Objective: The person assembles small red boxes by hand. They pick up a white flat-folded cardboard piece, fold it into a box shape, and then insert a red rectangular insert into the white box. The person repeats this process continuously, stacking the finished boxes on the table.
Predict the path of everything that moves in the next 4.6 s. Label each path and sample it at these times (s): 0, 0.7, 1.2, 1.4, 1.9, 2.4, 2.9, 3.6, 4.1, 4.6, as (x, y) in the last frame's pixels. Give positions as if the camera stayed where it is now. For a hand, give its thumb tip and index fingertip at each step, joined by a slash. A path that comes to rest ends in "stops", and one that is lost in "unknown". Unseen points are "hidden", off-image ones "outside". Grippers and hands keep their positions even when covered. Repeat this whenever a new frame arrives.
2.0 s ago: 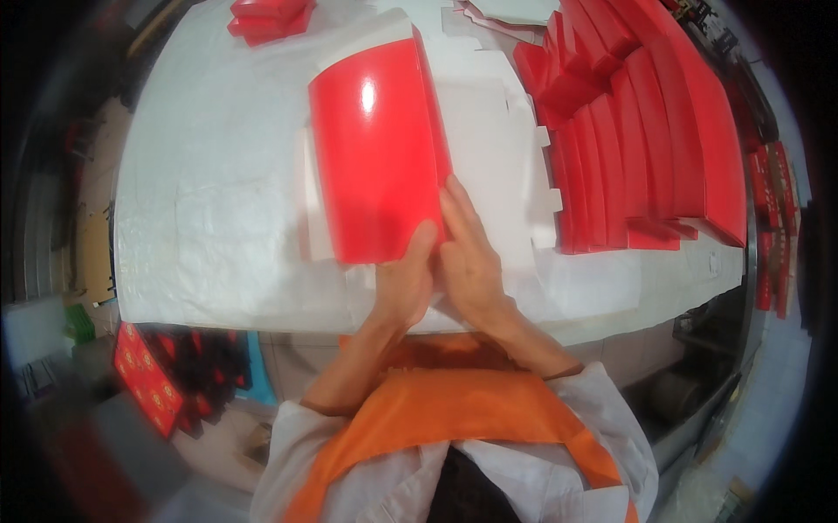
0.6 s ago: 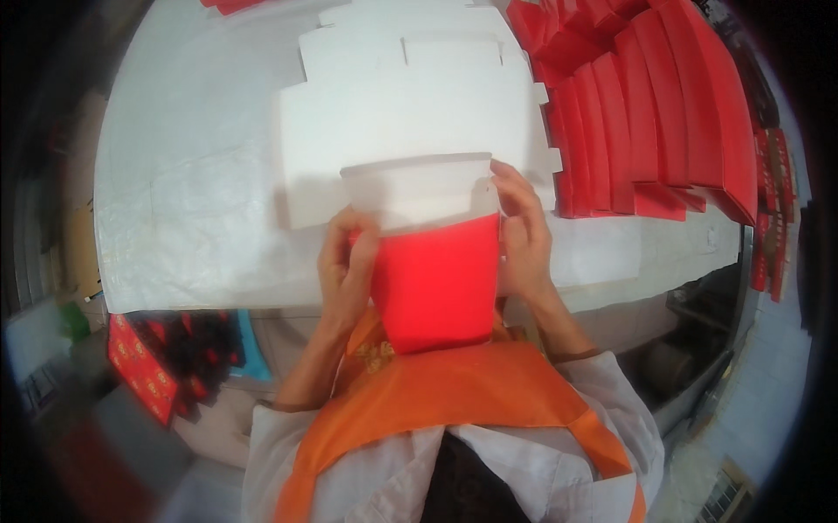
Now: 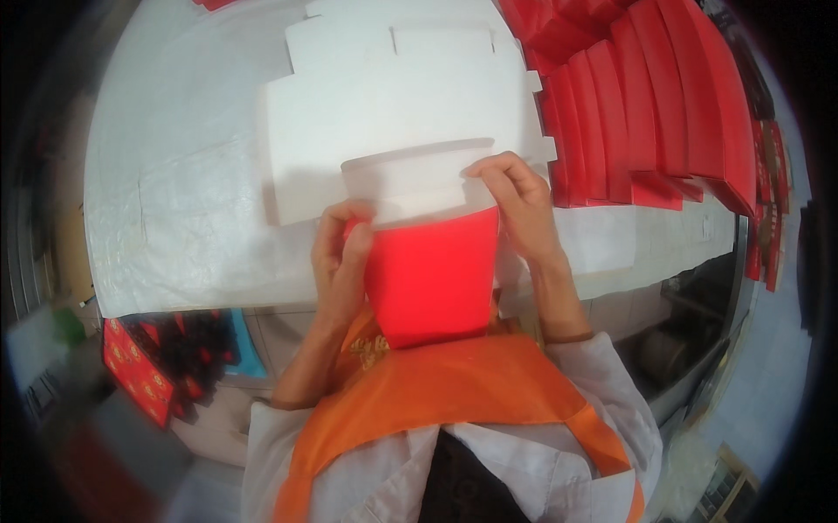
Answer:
red cardboard box: (429, 265) (434, 270) (433, 268) (430, 267) (433, 268) (437, 267) (408, 267) (334, 119) (290, 166) (362, 130)
yellow and red snack packet: hidden hidden hidden hidden hidden hidden hidden hidden (693, 131) (700, 193)
left hand: (362, 225)/(368, 217) (377, 229)/(342, 214) (387, 209)/(382, 195) (382, 211)/(384, 200) (385, 214)/(389, 199) (379, 213)/(388, 214) (360, 236)/(341, 225) (274, 159)/(267, 135) (313, 162)/(293, 141) (288, 147)/(262, 137)
right hand: (487, 173)/(470, 175) (490, 200)/(490, 194) (480, 195)/(475, 182) (485, 191)/(471, 190) (500, 185)/(479, 191) (497, 190)/(478, 200) (448, 257)/(459, 192) (669, 192)/(664, 181) (701, 147)/(690, 143) (697, 197)/(692, 191)

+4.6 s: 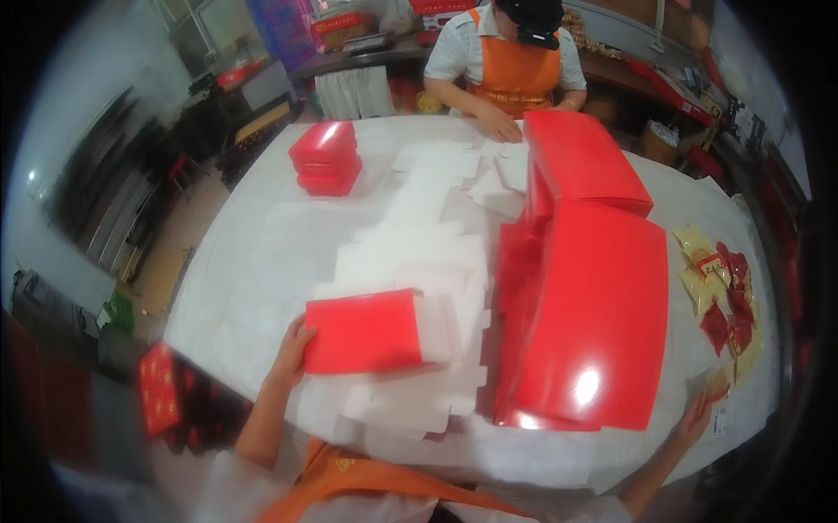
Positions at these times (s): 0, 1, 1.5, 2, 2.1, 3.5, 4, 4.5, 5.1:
red cardboard box: (369, 332) (374, 391) (385, 396) (385, 406) (384, 422) (365, 432) (367, 439) (364, 413) (591, 121)
yellow and red snack packet: (716, 383) (419, 298) (392, 326) hidden hidden hidden hidden hidden hidden
left hand: (315, 327)/(309, 312) (320, 409)/(313, 398) (331, 419)/(325, 407) (341, 436)/(338, 401) (344, 456)/(344, 416) (340, 391)/(343, 389) (333, 397)/(339, 400) (323, 448)/(304, 387) (559, 101)/(528, 83)
right hand: (710, 389)/(709, 384) (425, 319)/(461, 271) (408, 309)/(414, 303) (419, 364)/(427, 347) (404, 381)/(408, 362) (401, 398)/(398, 396) (392, 414)/(393, 415) (377, 446)/(410, 402) (613, 516)/(621, 499)

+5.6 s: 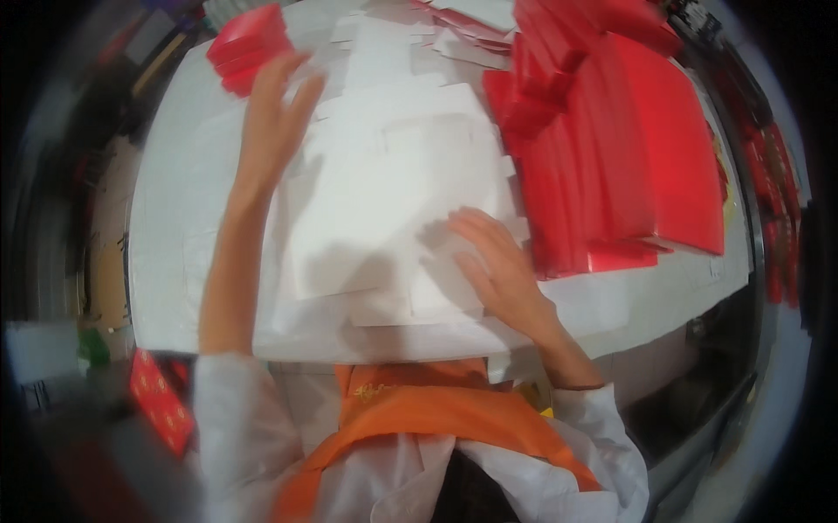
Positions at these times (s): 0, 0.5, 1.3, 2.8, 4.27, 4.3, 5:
red and white foldable cardboard box: (399, 216) (389, 220) (383, 228) (357, 214) (431, 329) (431, 326) (422, 322)
left hand: (318, 80)/(303, 57) (305, 248)/(278, 223) (280, 239)/(293, 228) (255, 254)/(255, 222) (391, 317)/(386, 304) (390, 315)/(387, 302) (387, 301)/(387, 284)
right hand: (464, 254)/(461, 223) (419, 240)/(416, 202) (421, 237)/(416, 201) (488, 195)/(511, 157) (453, 291)/(436, 273) (451, 290)/(434, 272) (429, 273)/(409, 267)

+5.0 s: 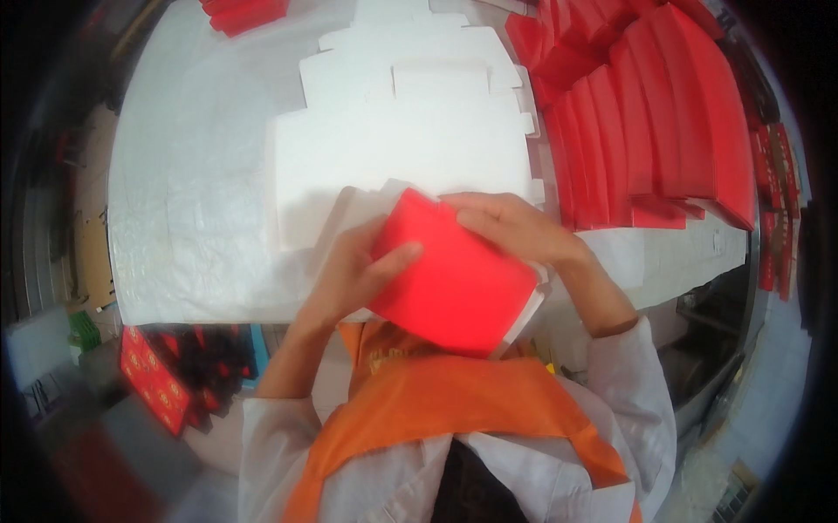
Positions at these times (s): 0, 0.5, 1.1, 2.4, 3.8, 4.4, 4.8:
red and white foldable cardboard box: (452, 272) (451, 275) (451, 281) (398, 69) (350, 109) (359, 107) (362, 114)
left hand: (416, 247)/(412, 229) (421, 247)/(419, 232) (429, 250)/(428, 236) (412, 209)/(403, 185) (416, 185)/(396, 161) (404, 177)/(387, 143) (410, 186)/(394, 148)
right hand: (466, 215)/(439, 209) (466, 226)/(440, 209) (471, 244)/(455, 212) (438, 138)/(457, 94) (447, 174)/(447, 130) (444, 190)/(434, 138) (445, 205)/(432, 156)

